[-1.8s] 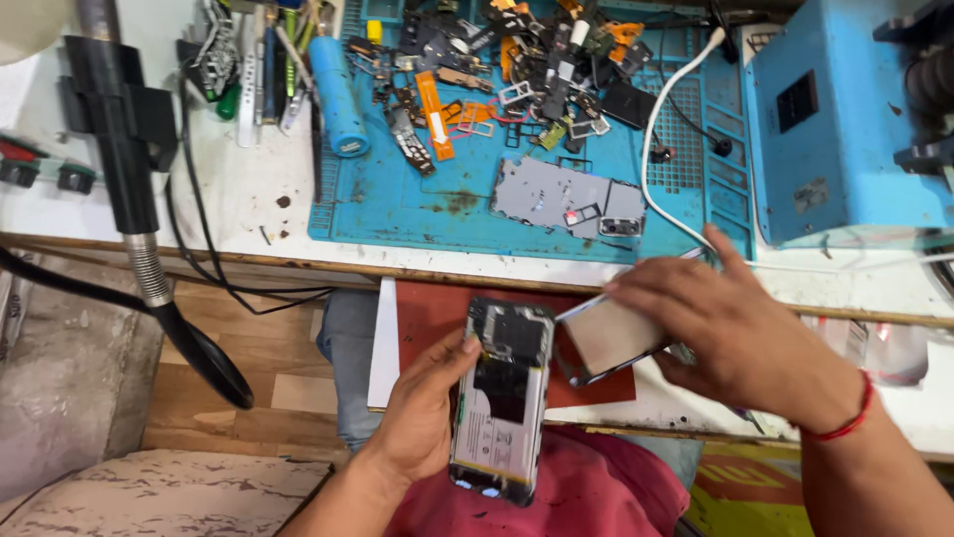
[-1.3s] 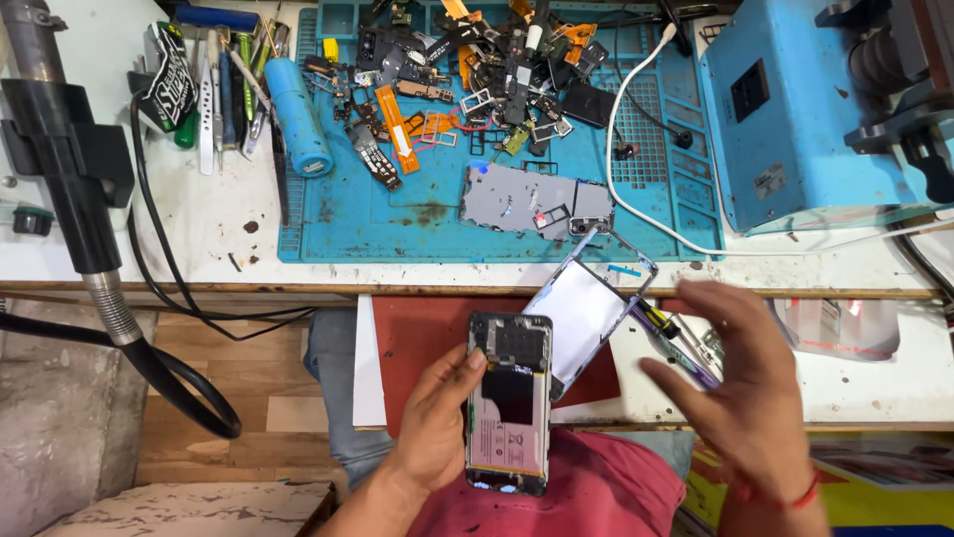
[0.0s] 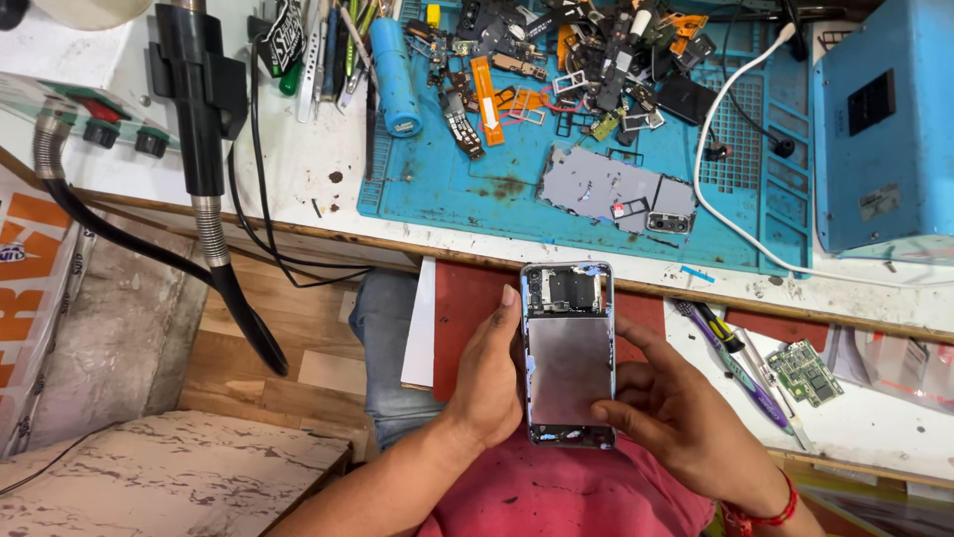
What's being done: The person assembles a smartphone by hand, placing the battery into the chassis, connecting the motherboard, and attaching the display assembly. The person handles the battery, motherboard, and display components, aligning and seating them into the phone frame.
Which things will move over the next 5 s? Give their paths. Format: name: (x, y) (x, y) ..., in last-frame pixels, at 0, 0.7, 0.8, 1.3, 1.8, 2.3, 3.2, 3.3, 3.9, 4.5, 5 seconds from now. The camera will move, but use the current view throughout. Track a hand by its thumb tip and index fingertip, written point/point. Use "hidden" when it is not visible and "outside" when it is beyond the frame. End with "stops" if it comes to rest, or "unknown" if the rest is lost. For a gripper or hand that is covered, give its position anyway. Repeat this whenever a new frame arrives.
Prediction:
opened smartphone chassis: (568, 355) (543, 347) (557, 347) (542, 324) (552, 319) (561, 311) (571, 315) (564, 318) (575, 339) (599, 388) (588, 373)
blue phone frame with metal plate: (568, 355) (602, 325) (643, 303) (646, 344) stops
motherboard cover with black film: (568, 291) (559, 284) (555, 303) (534, 284) (545, 279) (557, 283) (572, 284) (564, 285) (577, 304) (664, 297) (747, 359)
white Vivo battery with green tab: hidden (537, 366) (558, 373) (551, 352) (562, 343) (575, 322) (568, 364) (567, 369) (574, 377) (598, 409) (589, 393)
left hand: (504, 294)/(560, 291) (507, 297)/(547, 290) (507, 303)/(541, 292) (506, 293)/(531, 287) (519, 288)/(546, 282) (535, 300)/(561, 294) (550, 303)/(574, 299) (542, 301)/(566, 294) (549, 320)/(570, 301) (557, 366)/(594, 342) (566, 332)/(592, 324)
right hand: (607, 412)/(605, 318) (627, 385)/(625, 297) (666, 364)/(680, 291) (679, 383)/(691, 346) (659, 369)/(667, 339) (567, 364)/(568, 356) (571, 381)/(567, 364) (571, 367)/(569, 349) (587, 371)/(600, 333) (715, 329)/(722, 320) (772, 368)/(793, 352)

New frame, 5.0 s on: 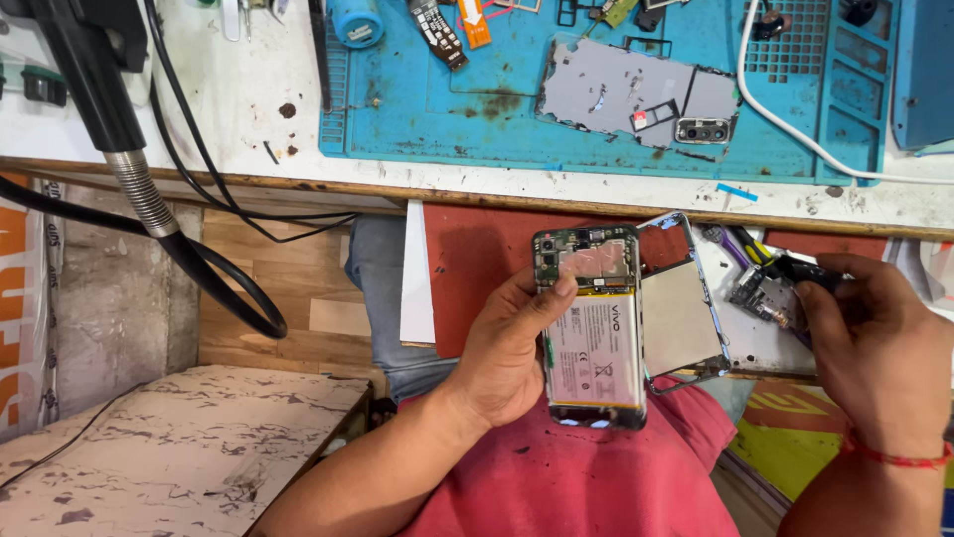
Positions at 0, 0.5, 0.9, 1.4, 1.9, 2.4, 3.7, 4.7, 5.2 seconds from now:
opened smartphone chassis: (592, 327) (571, 300) (580, 300) (575, 307) (570, 316) (582, 309) (569, 275) (584, 277) (593, 345)
white Vivo battery with green tab: (593, 349) (586, 319) (594, 314) (589, 318) (585, 323) (599, 311) (590, 296) (606, 291) (598, 372)
left hand: (564, 282)/(595, 269) (547, 267)/(570, 254) (556, 271)/(579, 258) (560, 277)/(582, 250) (555, 278)/(579, 263) (573, 284)/(600, 261) (517, 261)/(546, 233) (562, 261)/(585, 220) (588, 337)/(603, 304)
right hand: (808, 297)/(834, 278) (606, 365)/(631, 329) (582, 372)/(569, 350) (610, 395)/(575, 357) (579, 346)/(571, 322) (589, 395)/(580, 370) (578, 364)/(579, 338) (595, 373)/(577, 331) (634, 345)/(650, 331)

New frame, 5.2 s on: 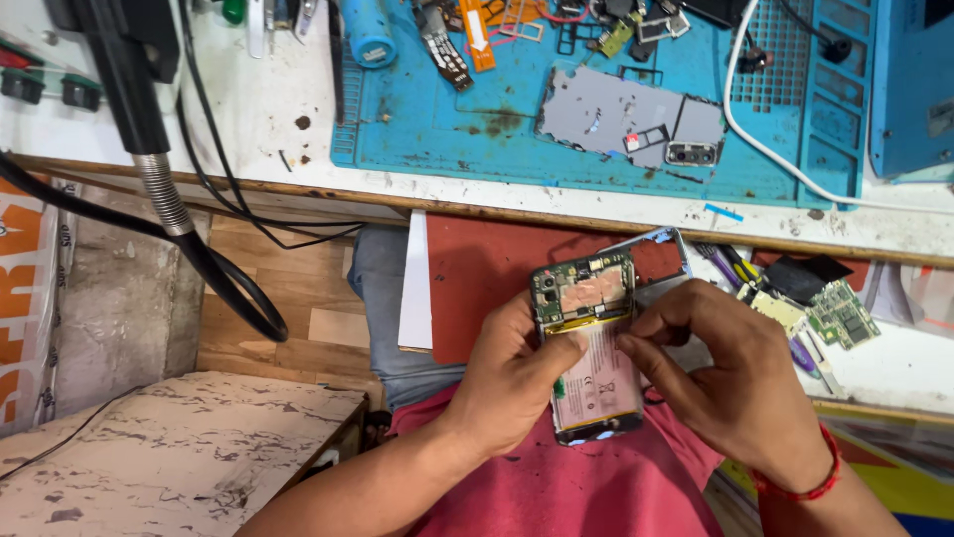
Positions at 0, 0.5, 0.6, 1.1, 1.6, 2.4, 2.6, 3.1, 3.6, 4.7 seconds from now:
opened smartphone chassis: (589, 346) (603, 381) (604, 381) (606, 387) (584, 358) (547, 358) (548, 360) (547, 362) (560, 362) (565, 369)
white Vivo battery with green tab: (593, 373) (598, 409) (598, 408) (601, 413) (589, 376) (599, 377) (599, 376) (592, 372) (604, 393) (603, 399)
left hand: (583, 338)/(598, 306) (589, 379)/(615, 346) (592, 378)/(618, 342) (598, 383)/(620, 348) (578, 336)/(619, 318) (586, 341)/(583, 317) (590, 347)/(582, 322) (608, 350)/(583, 323) (610, 371)/(593, 322) (622, 372)/(606, 339)
right hand: (628, 346)/(644, 331) (640, 372)/(635, 356) (645, 373)/(634, 350) (638, 376)/(644, 358) (554, 438)/(590, 412) (635, 407)/(636, 361) (632, 419)/(632, 370) (621, 414)/(628, 393) (643, 422)/(625, 401) (641, 425)/(625, 402)

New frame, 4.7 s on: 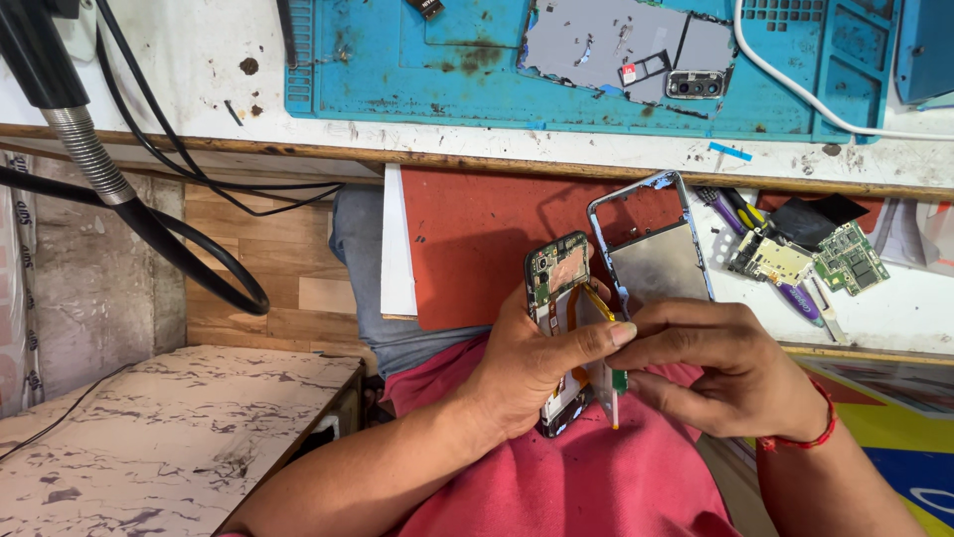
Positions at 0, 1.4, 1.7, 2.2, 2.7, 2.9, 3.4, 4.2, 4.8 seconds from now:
opened smartphone chassis: (559, 331) (559, 335) (560, 334) (549, 325) (547, 319) (552, 319) (563, 333) (615, 340) (624, 348)
white Vivo battery with green tab: (599, 361) (602, 364) (601, 364) (595, 356) (564, 339) (564, 340) (567, 353) (608, 366) (616, 374)
left hand: (620, 332)/(603, 298) (614, 333)/(596, 299) (609, 338)/(595, 286) (593, 332)/(574, 248) (555, 315)/(572, 234) (547, 306)/(573, 235) (531, 293)/(606, 267) (619, 332)/(635, 296) (625, 345)/(634, 314)
right hand: (640, 385)/(623, 363) (621, 404)/(604, 350) (623, 397)/(624, 389) (650, 371)/(628, 341) (575, 383)/(596, 334) (561, 384)/(589, 333) (572, 394)/(574, 360) (642, 335)/(673, 266) (654, 333)/(681, 271)

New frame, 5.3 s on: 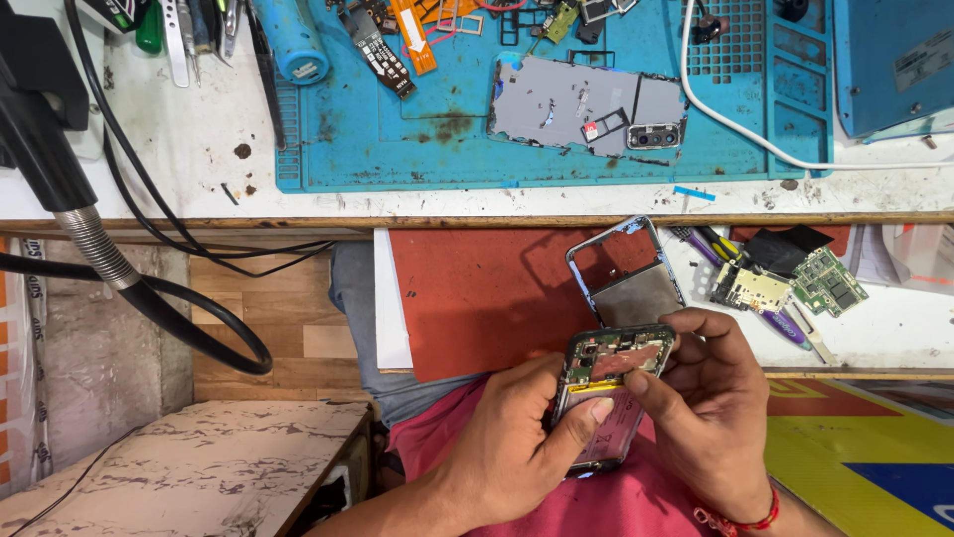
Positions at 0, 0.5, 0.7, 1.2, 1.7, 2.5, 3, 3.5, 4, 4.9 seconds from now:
left hand: (605, 403)/(614, 370) (605, 406)/(615, 375) (606, 409)/(621, 371) (608, 408)/(620, 373) (609, 408)/(618, 375) (610, 408)/(625, 371) (611, 406)/(620, 375) (611, 409)/(620, 376) (616, 415)/(633, 368) (621, 414)/(630, 370)
right hand: (637, 379)/(665, 323) (637, 380)/(672, 326) (637, 384)/(677, 331) (641, 387)/(673, 333) (642, 381)/(678, 339) (641, 394)/(685, 341) (654, 391)/(687, 340) (640, 394)/(686, 338) (639, 397)/(689, 349) (646, 397)/(687, 346)

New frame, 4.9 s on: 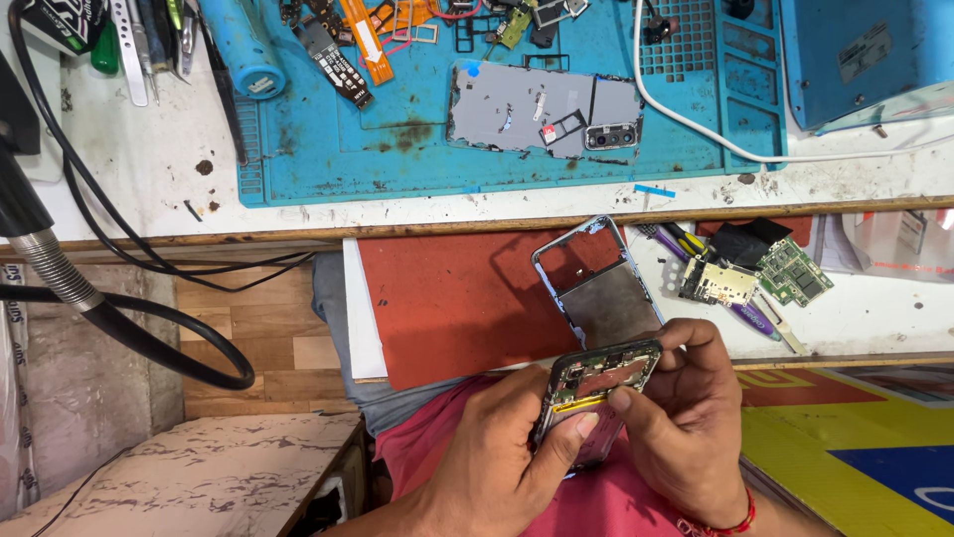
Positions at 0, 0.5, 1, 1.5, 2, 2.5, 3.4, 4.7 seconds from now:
opened smartphone chassis: (593, 403) (583, 403) (557, 381) (535, 458) (524, 473) (533, 405) stops
white Vivo battery with green tab: (590, 431) (582, 429) (562, 402) (555, 476) (558, 496) (567, 418) hidden hidden
left hand: (589, 417)/(598, 373) (579, 417)/(593, 370) (552, 371)/(567, 341) (444, 448)/(526, 402) (481, 472)/(497, 471) (515, 397)/(522, 379) (519, 399)/(522, 378) (523, 398)/(523, 378)
right hand: (619, 397)/(657, 344) (608, 391)/(651, 341) (572, 398)/(602, 306) (610, 483)/(560, 443) (598, 478)/(560, 456) (593, 406)/(567, 405) (572, 412)/(571, 420) (572, 415)/(572, 420)

